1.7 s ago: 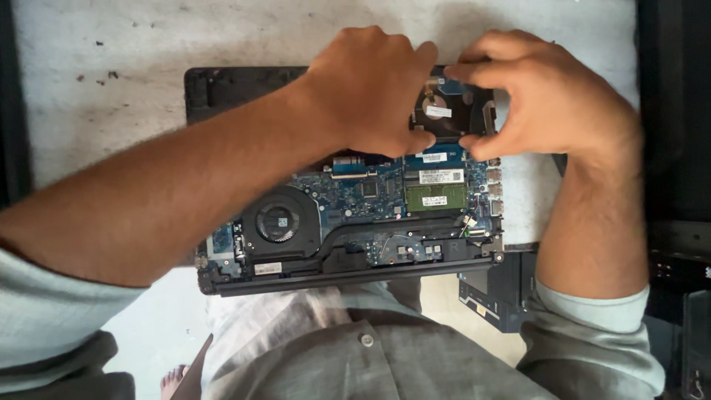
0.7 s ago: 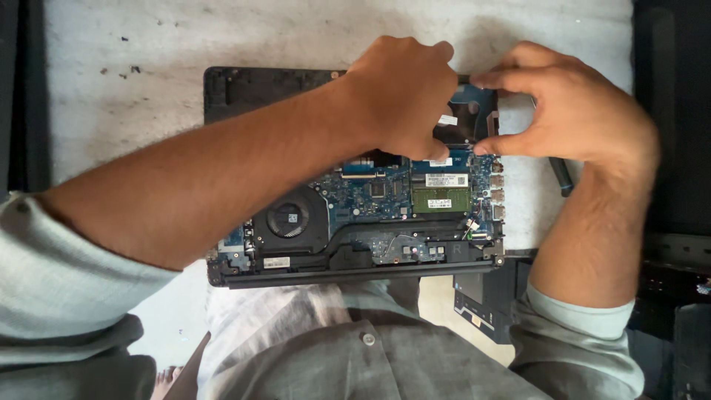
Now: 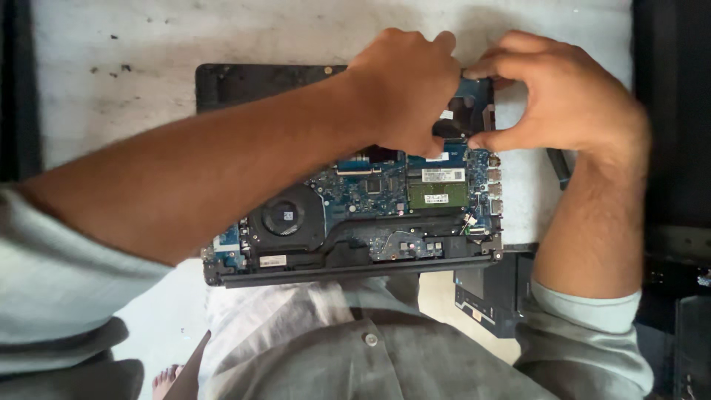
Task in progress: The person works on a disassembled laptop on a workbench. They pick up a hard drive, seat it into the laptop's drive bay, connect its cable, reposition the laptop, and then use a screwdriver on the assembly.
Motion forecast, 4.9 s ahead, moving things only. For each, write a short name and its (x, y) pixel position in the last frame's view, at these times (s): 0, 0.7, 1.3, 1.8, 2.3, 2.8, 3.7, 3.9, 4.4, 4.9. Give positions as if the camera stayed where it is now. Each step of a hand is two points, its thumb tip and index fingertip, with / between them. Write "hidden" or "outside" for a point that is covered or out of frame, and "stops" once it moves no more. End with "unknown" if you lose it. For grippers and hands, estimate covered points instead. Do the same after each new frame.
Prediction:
opened laptop with exposed motherboard: (350, 174) (350, 174) (350, 174) (350, 174) (350, 174) (354, 169) (322, 115) stops
black hard drive with ribbon cable: (458, 109) (456, 106) (456, 108) (454, 106) (455, 105) (453, 105) (446, 106) (447, 105) (554, 57) (465, 92)
left hand: (429, 151)/(428, 90) (427, 145)/(432, 73) (421, 148)/(428, 94) (407, 146)/(418, 96) (407, 147)/(427, 68) (296, 295)/(299, 195) (202, 158)/(132, 94) (198, 167)/(148, 106) (361, 139)/(346, 62) (431, 85)/(427, 77)
right hand: (481, 149)/(472, 77) (476, 144)/(471, 70) (480, 148)/(475, 71) (476, 154)/(471, 72) (477, 148)/(471, 71) (472, 144)/(470, 69) (459, 103)/(476, 86) (471, 85)/(475, 75) (612, 24)/(617, 16) (459, 146)/(471, 43)

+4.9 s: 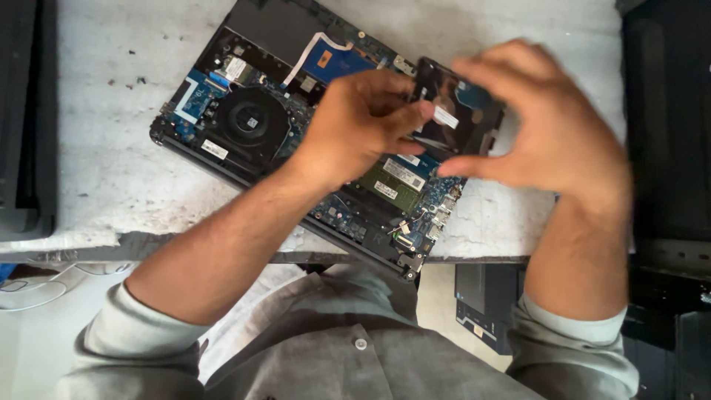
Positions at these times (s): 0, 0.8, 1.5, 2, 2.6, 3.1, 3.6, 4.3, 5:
black hard drive with ribbon cable: (457, 112) (443, 120) (438, 115) (438, 116) (441, 122) (444, 125) (452, 133) stops
left hand: (424, 105)/(422, 97) (380, 86)/(377, 70) (393, 126)/(396, 112) (390, 125)/(383, 118) (391, 104)/(398, 101) (387, 112)/(393, 108) (422, 150)/(450, 111) (417, 153)/(451, 96) (414, 153)/(440, 104)
right hand: (451, 164)/(461, 68) (428, 166)/(454, 99) (423, 156)/(447, 89) (422, 155)/(449, 90) (438, 158)/(451, 101) (465, 149)/(460, 106) (486, 126)/(483, 112) (460, 164)/(472, 101) (450, 166)/(474, 101)

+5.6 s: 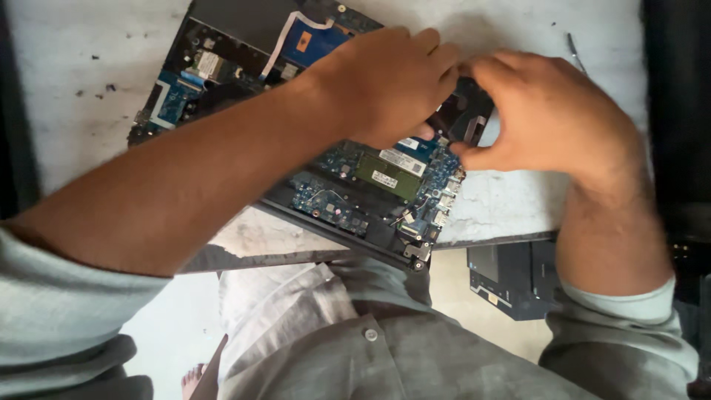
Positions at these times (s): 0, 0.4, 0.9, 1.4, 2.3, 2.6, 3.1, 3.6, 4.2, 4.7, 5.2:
opened laptop with exposed motherboard: (310, 118) (310, 118) (310, 118) (310, 118) (310, 118) (312, 113) (294, 134) (293, 141) (267, 146) (259, 146) (259, 137)
black hard drive with ribbon cable: (458, 110) (454, 112) (457, 105) (452, 100) (450, 106) (450, 105) (431, 140) (423, 138) (423, 138) (379, 193) (377, 190)
left hand: (420, 138)/(435, 84) (419, 135)/(438, 80) (417, 135)/(454, 70) (417, 130)/(463, 62) (415, 132)/(447, 71) (415, 134)/(449, 71) (393, 168)/(454, 91) (294, 284)/(210, 173) (186, 239)/(124, 165) (357, 180)/(356, 142) (370, 185)/(362, 142)
right hand: (463, 148)/(470, 81) (459, 147)/(478, 99) (464, 149)/(478, 82) (464, 148)/(488, 73) (464, 170)/(473, 76) (462, 171)/(471, 76) (476, 194)/(467, 115) (449, 206)/(451, 111) (386, 252)/(422, 172) (397, 238)/(417, 193) (393, 235)/(412, 197)

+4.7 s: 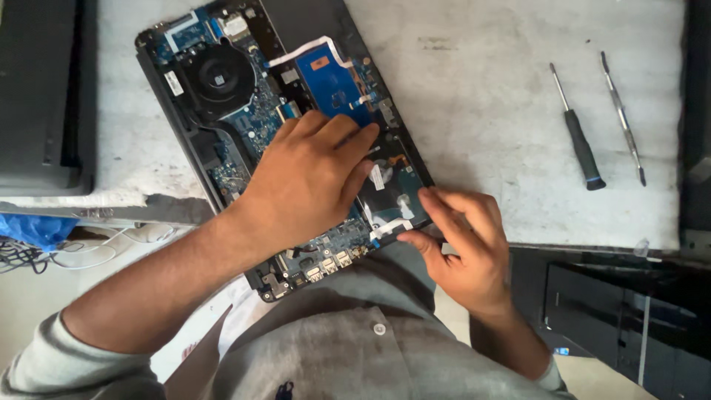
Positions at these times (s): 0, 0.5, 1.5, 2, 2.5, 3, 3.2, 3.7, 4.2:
opened laptop with exposed motherboard: (282, 128) (283, 118) (283, 118) (283, 118) (283, 118) (282, 112) (288, 101) stops
black hard drive with ribbon cable: (389, 189) (387, 186) (394, 196) (395, 198) (386, 180) (387, 180) (399, 153) (405, 153) (398, 149)
left hand: (367, 169)/(371, 133) (379, 177)/(377, 134) (397, 185)/(418, 157) (398, 187)/(408, 162) (357, 213)/(402, 136) (351, 180)/(393, 120) (360, 155)/(382, 109) (366, 147)/(396, 103) (319, 178)/(322, 145)
right hand: (399, 233)/(424, 190) (397, 231)/(419, 195) (398, 233)/(419, 205) (398, 232)/(419, 203) (398, 225)/(417, 197) (399, 222)/(422, 194) (440, 193)/(458, 173) (382, 224)/(441, 144) (369, 227)/(443, 129)

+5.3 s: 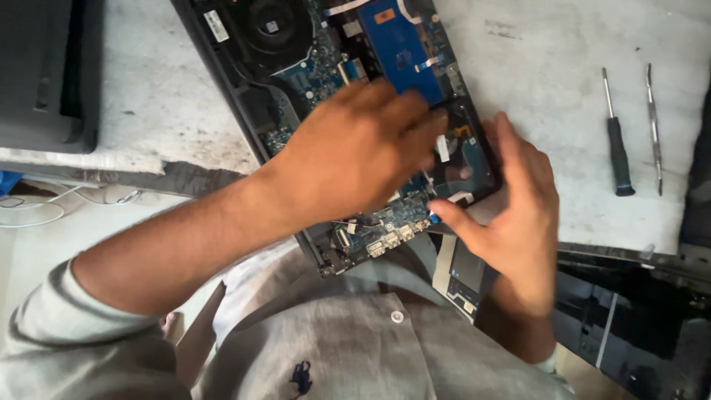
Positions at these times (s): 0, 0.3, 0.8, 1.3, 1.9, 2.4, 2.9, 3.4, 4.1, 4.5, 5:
left hand: (420, 168)/(419, 136) (433, 145)/(418, 125) (440, 139)/(433, 111) (435, 165)/(454, 100) (428, 161)/(441, 107) (425, 169)/(468, 102) (450, 182)/(485, 131) (443, 166)/(475, 140) (425, 182)/(481, 136) (409, 147)/(500, 75) (409, 150)/(509, 77)
right hand: (438, 201)/(502, 117) (468, 204)/(513, 144) (470, 199)/(501, 158) (471, 199)/(497, 168) (476, 196)/(494, 175) (464, 213)/(492, 169) (425, 225)/(497, 155) (423, 221)/(500, 153) (439, 205)/(472, 163) (427, 221)/(436, 185) (426, 222)/(445, 180)

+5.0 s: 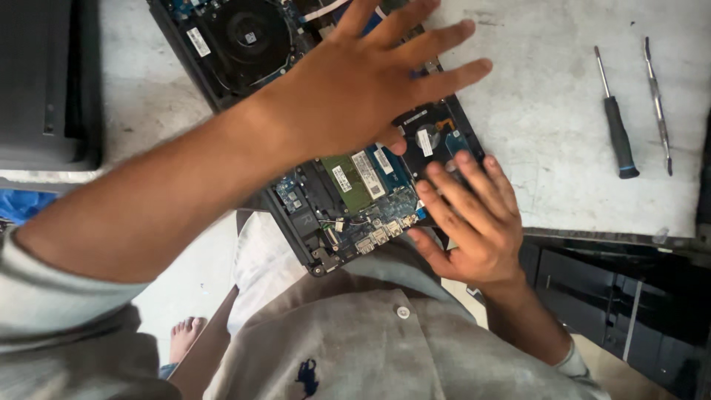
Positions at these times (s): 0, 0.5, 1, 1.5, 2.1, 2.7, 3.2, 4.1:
opened laptop with exposed motherboard: (322, 88) (331, 91) (335, 89) (409, 79) (407, 81) (388, 43) (394, 38) (394, 38)
left hand: (390, 152)/(481, 71) outside outside (242, 34)/(227, 39) (264, 69)/(238, 76) (245, 65)/(223, 71) (359, 23)/(332, 4) (536, 31)/(537, 15)
right hand: (414, 224)/(429, 180) (341, 278)/(407, 191) (383, 234)/(383, 225) (513, 206)/(548, 137) (601, 144)/(603, 97) (590, 27)/outside (583, 10)/(563, 5) (586, 20)/(564, 20)

